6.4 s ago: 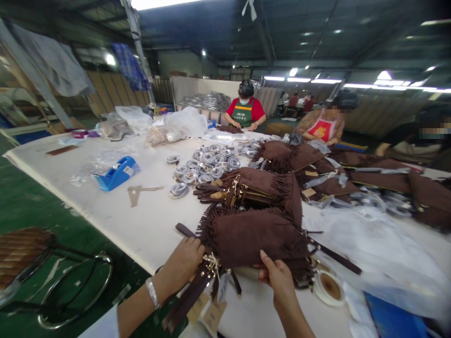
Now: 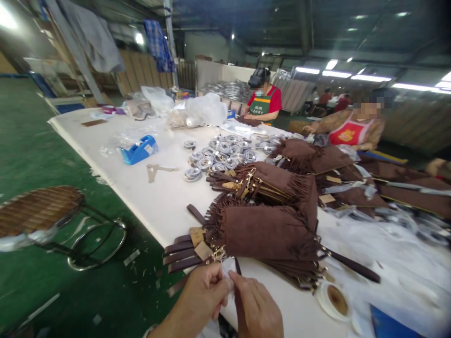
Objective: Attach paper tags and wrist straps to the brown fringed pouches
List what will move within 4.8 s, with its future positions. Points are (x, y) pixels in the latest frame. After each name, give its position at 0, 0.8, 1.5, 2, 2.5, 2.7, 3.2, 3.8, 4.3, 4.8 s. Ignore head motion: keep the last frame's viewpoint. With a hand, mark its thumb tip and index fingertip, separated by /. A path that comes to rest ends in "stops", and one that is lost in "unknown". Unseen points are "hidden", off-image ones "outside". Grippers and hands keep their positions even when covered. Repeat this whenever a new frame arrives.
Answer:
brown wrist strap: (180, 284) (180, 284) (180, 284) (180, 284) (180, 284) (183, 275) (182, 279) stops
clear plastic sleeve: (228, 273) (213, 292) (192, 319) (166, 316) (163, 308) (151, 314) (152, 313) (155, 310) (160, 307) (160, 312)
left hand: (233, 278)/(225, 293) (208, 294)/(206, 298) (183, 314)/outside (159, 319)/outside (158, 314)/(152, 317) (148, 313)/(146, 321) (147, 308)/(148, 317) (141, 313)/(149, 314) (154, 315)/(156, 315) (155, 309)/(152, 322)
right hand: (238, 295)/(230, 278) (226, 289)/(221, 294) (212, 308)/(216, 327) (182, 307)/(187, 322) (179, 283)/(180, 293) (176, 278)/(179, 284) (173, 284)/(173, 294) (175, 285)/(176, 297) stops

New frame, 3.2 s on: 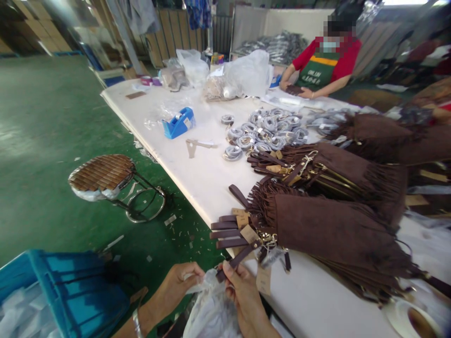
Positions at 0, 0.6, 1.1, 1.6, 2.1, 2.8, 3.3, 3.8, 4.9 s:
brown wrist strap: (236, 261) (238, 263) (238, 262) (240, 264) (241, 273) (245, 274) (247, 274) (251, 272) (251, 281)
clear plastic sleeve: (206, 281) (210, 281) (214, 279) (213, 282) (212, 270) (224, 273) (224, 270) (225, 267) (228, 275)
left hand: (203, 276)/(203, 283) (199, 279)/(206, 283) (209, 284)/(211, 284) (209, 279)/(206, 288) (207, 271)/(206, 278) (213, 280)/(218, 280) (216, 276)/(216, 279) (223, 268)/(218, 275) (221, 274)/(221, 280)
right hand: (226, 262)/(224, 269) (226, 262)/(226, 272) (226, 262)/(227, 271) (230, 262)/(229, 272) (230, 270)/(229, 273) (230, 274)/(232, 272) (234, 271)/(231, 275) (239, 269)/(234, 275) (236, 275)/(233, 273)

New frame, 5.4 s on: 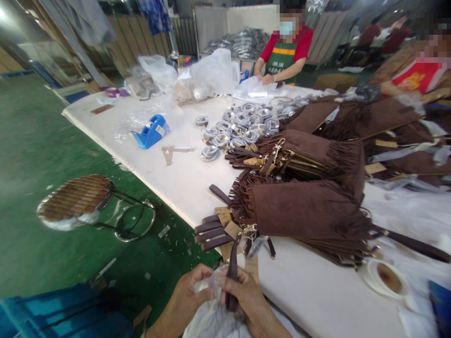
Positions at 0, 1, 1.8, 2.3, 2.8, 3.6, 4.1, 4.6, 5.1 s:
brown wrist strap: (232, 277) (226, 267) (228, 264) (228, 260) (233, 257) (237, 258) (242, 251) hidden hidden
clear plastic sleeve: (209, 284) (199, 297) (213, 280) (216, 271) (232, 255) (239, 255) (243, 249) (248, 242) (247, 242)
left hand: (216, 291)/(213, 283) (201, 305)/(195, 299) (217, 287)/(218, 287) (221, 274)/(217, 283) (237, 255)/(239, 263) (244, 247)/(246, 247) (251, 236)/(253, 243) (249, 237)/(246, 245) (252, 231)/(256, 238)
right hand: (220, 276)/(221, 278) (225, 267)/(224, 265) (219, 273)/(220, 271) (245, 244)/(241, 254) (245, 247)/(242, 260) (250, 241)/(244, 247) (256, 248)/(249, 242) (263, 238)/(257, 227) (255, 236)/(250, 232)

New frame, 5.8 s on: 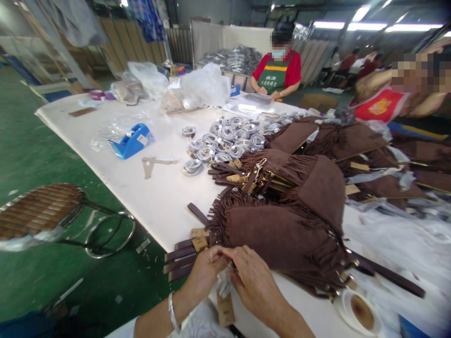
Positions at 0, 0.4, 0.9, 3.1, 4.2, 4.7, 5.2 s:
brown wrist strap: hidden (205, 305) (197, 324) hidden hidden hidden (198, 311)
clear plastic sleeve: (223, 280) (205, 305) (198, 321) hidden hidden hidden (202, 304)
left hand: (234, 259)/(234, 258) (221, 269)/(222, 274) (219, 278)/(218, 277) unknown

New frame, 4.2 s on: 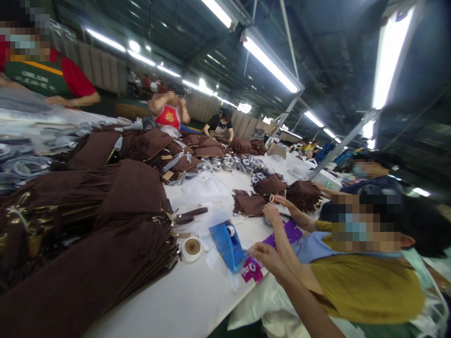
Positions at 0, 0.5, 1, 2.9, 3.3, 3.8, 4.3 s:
right hand: (248, 251)/(252, 255) (248, 259)/(250, 265) outside unknown

